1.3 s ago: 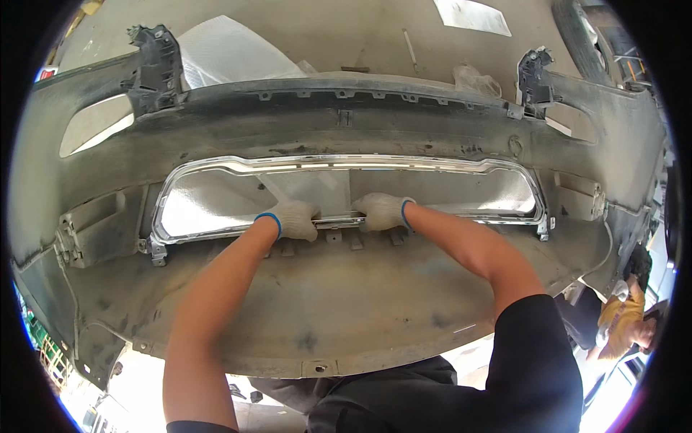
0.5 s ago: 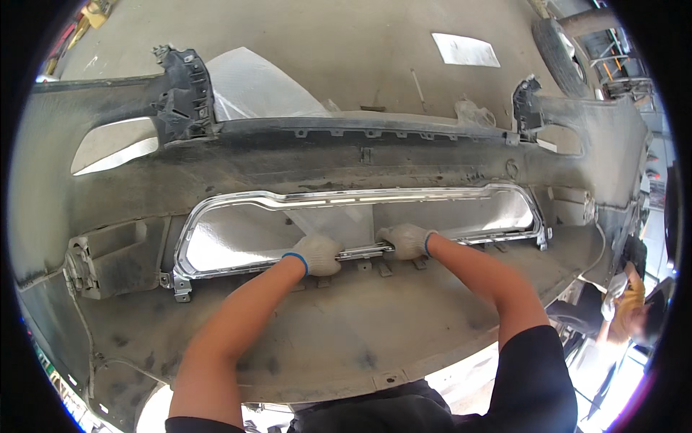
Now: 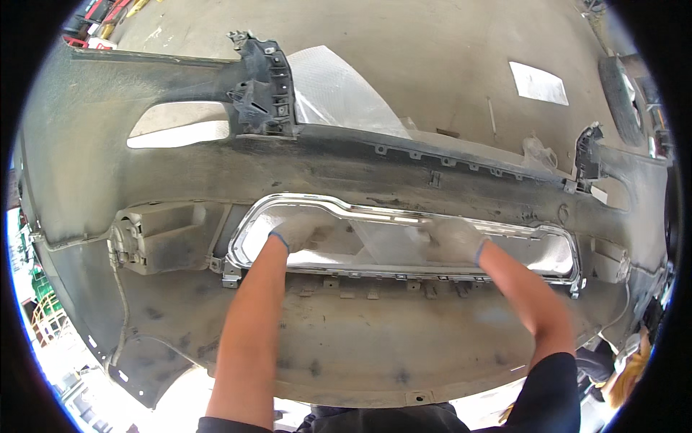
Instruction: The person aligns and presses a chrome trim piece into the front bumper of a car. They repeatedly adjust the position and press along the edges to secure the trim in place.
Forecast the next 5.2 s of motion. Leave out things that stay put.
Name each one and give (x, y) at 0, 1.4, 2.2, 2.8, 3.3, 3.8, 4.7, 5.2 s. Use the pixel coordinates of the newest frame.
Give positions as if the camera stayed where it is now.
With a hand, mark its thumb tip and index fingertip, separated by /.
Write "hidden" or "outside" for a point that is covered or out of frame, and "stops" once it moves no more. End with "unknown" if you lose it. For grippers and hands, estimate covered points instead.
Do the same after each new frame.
chrome grille trim frame: (416, 273) (405, 271) (402, 273) (402, 270) stops
thin metal pry tool: hidden (336, 187) (322, 176) (322, 167) hidden hidden (327, 187) (327, 190)
left hand: (336, 216)/(337, 223) (295, 192)/(306, 190) (303, 198)/(312, 197) (302, 197)/(312, 194) (282, 192)/(291, 189) (295, 189)/(303, 187) (298, 192)/(303, 194) (295, 195)/(303, 198)
right hand: (422, 253)/(425, 230) (327, 191)/(340, 200) (327, 193)/(325, 197) (320, 184)/(326, 191) (317, 187)/(320, 191) (317, 190)/(321, 189) (323, 190)/(325, 196) (322, 192)/(323, 195)

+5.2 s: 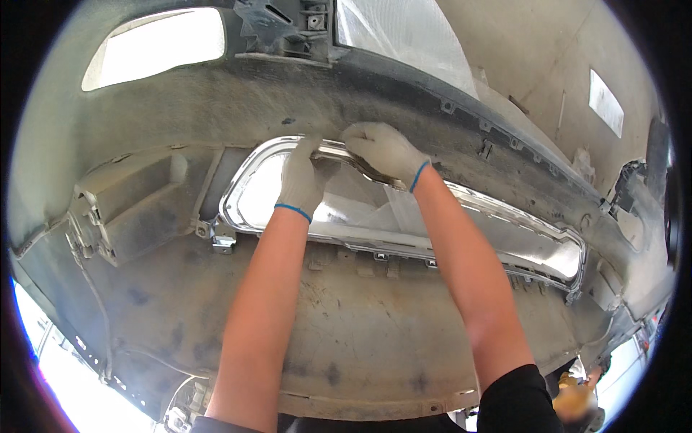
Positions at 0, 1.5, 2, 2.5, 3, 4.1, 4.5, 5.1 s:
chrome grille trim frame: (428, 249) (431, 252) (431, 253) (432, 253) (430, 253) (428, 253) (429, 254) (460, 256)
thin metal pry tool: (356, 135) hidden (360, 127) (351, 131) (350, 125) (433, 163) (473, 154) (472, 158)
left hand: (312, 136)/(321, 140) (307, 125)/(315, 120) (309, 127)/(311, 125) (309, 128)/(310, 126) (314, 132)/(319, 127) (386, 155)/(389, 157) (383, 154)/(385, 153) (427, 161)/(432, 158)
right hand: (350, 139)/(349, 140) (370, 164)/(379, 156) (354, 138)/(364, 136) (352, 136)/(366, 138) (351, 130)/(368, 133) (437, 169)/(446, 173) (468, 161)/(473, 162) (472, 162)/(477, 164)

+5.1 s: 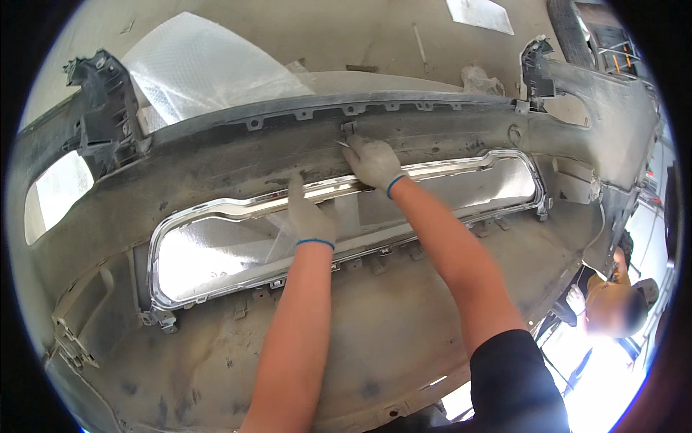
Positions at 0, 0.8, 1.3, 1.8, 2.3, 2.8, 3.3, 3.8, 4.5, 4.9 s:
chrome grille trim frame: (378, 244) (377, 246) (376, 247) (372, 232) (409, 264) (452, 282) (402, 308) (412, 300) (417, 294) (414, 300)
car front bumper: (378, 292) (378, 292) (378, 292) (378, 292) (400, 296) (450, 309) (407, 335) (417, 325) (416, 308) (409, 306)
thin metal pry tool: (345, 145) (375, 153) (367, 161) (375, 155) (519, 304) (522, 283) (522, 278) (526, 277) (519, 277) (525, 269)
left hand: (292, 175)/(301, 168) (294, 179)/(300, 176) (297, 183)/(297, 177) (351, 258)/(332, 239) (241, 341)/(224, 317) (205, 395)/(203, 385) (192, 394)/(183, 380) (196, 395)/(183, 376) (201, 391)/(192, 379) (207, 398)/(198, 385)
right hand: (345, 149)/(354, 147) (374, 163)/(381, 156) (371, 175)/(376, 162) (377, 175)/(386, 154) (525, 302)/(521, 293) (525, 287)/(531, 280) (520, 288)/(521, 281) (526, 285)/(525, 276) (518, 284)/(520, 277) (523, 277)/(523, 272)

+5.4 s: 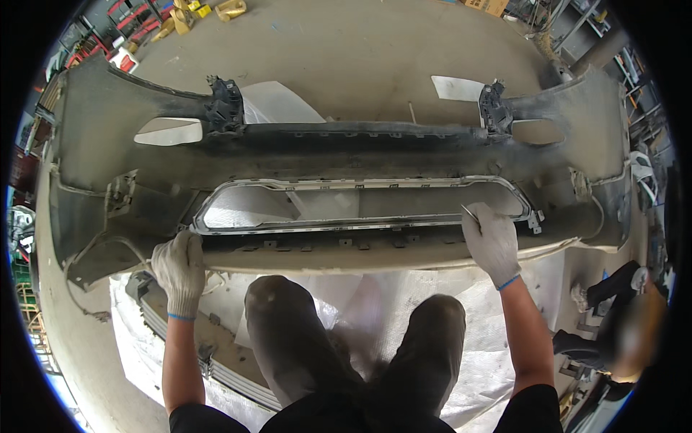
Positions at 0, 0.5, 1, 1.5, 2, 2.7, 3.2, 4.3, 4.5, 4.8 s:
chrome grille trim frame: (362, 223) (346, 212) (340, 213) (334, 234) (337, 234) (337, 231) (333, 229) (340, 228) (344, 231) (340, 235)
car front bumper: (362, 244) (350, 244) (339, 259) stops
thin metal pry tool: (469, 213) (471, 215) (386, 201) (338, 228) (334, 230) (334, 227) (340, 226) hidden hidden hidden
left hand: (194, 239)/(193, 244) (186, 242)/(187, 242) (209, 236)/(206, 237) (275, 244)/(281, 238) (277, 236)/(279, 232) (275, 235)/(281, 230) (244, 240)/(248, 234) (244, 240)/(250, 235) (270, 234)/(280, 228) (278, 235)/(284, 231)
right hand: (469, 216)/(471, 217) (469, 217)/(467, 216) (394, 204)/(392, 201) (340, 240)/(342, 234) (336, 236)/(339, 234) (336, 233)/(338, 229) (335, 232)/(339, 227) (306, 229)/(307, 230) (304, 231)/(307, 232) (317, 219)/(321, 215)

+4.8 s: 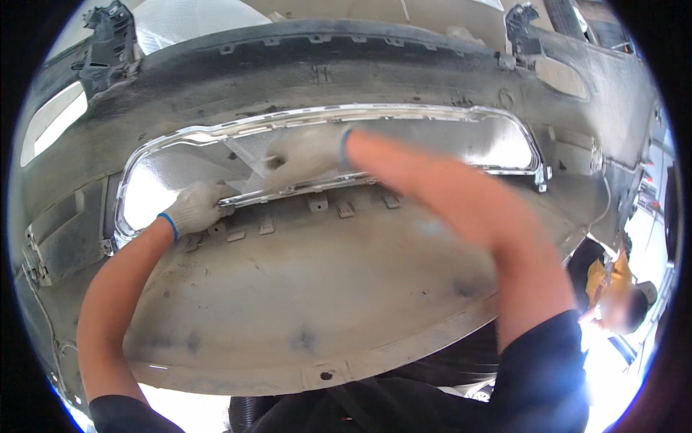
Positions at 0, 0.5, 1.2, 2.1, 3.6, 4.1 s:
chrome grille trim frame: (316, 186) (321, 183) (323, 176) (329, 176) (322, 184) (319, 181)
thin metal pry tool: hidden (372, 174) (366, 173) (424, 163) (411, 175) (407, 178)
left hand: (231, 207)/(238, 194) (246, 208)/(260, 177) (321, 184)/(331, 176) (329, 186)/(333, 172) (395, 166)/(387, 177) (383, 166)/(376, 171)
right hand: (285, 187)/(286, 168) (387, 176)/(384, 175) (388, 172)/(385, 172) (428, 176)/(420, 167) (434, 173)/(431, 170) (426, 172)/(423, 169)

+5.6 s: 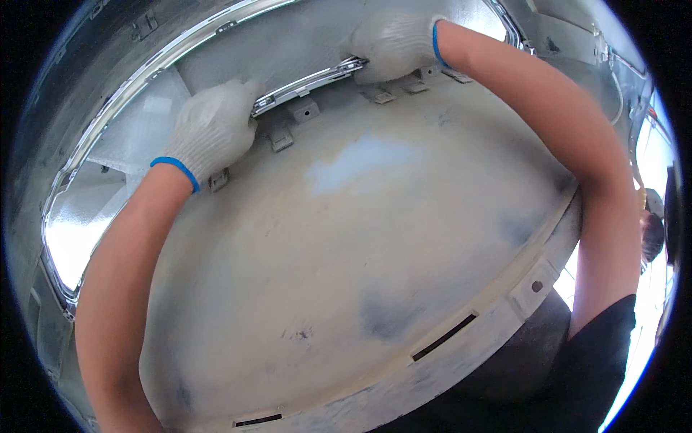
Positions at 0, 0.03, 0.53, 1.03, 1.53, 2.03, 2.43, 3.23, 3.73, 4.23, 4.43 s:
chrome grille trim frame: (184, 149) (184, 150) (181, 147) (178, 165) (180, 162) (179, 155) (182, 155) stops
thin metal pry tool: (358, 61) (359, 64) (353, 65) (339, 74) (310, 86) (284, 99) (287, 99) (291, 99) (291, 94) (286, 93) (250, 44)
left hand: (243, 119)/(245, 96) (243, 119)/(245, 96) (241, 117)/(243, 104) (243, 119)/(242, 114) (243, 120)/(241, 115) (177, 177)/(179, 148) (198, 154)/(204, 128) (187, 158)/(196, 136) (192, 159)/(201, 141) (193, 156)/(201, 134) (194, 155)/(202, 136)
right hand: (368, 68)/(361, 61) (367, 68)/(358, 60) (357, 72)/(342, 59) (341, 85)/(336, 61) (296, 95)/(298, 84) (294, 96)/(296, 77) (296, 98)/(295, 79) (298, 97)/(296, 78) (290, 95)/(298, 78) (293, 93)/(289, 76) (261, 63)/(270, 56)

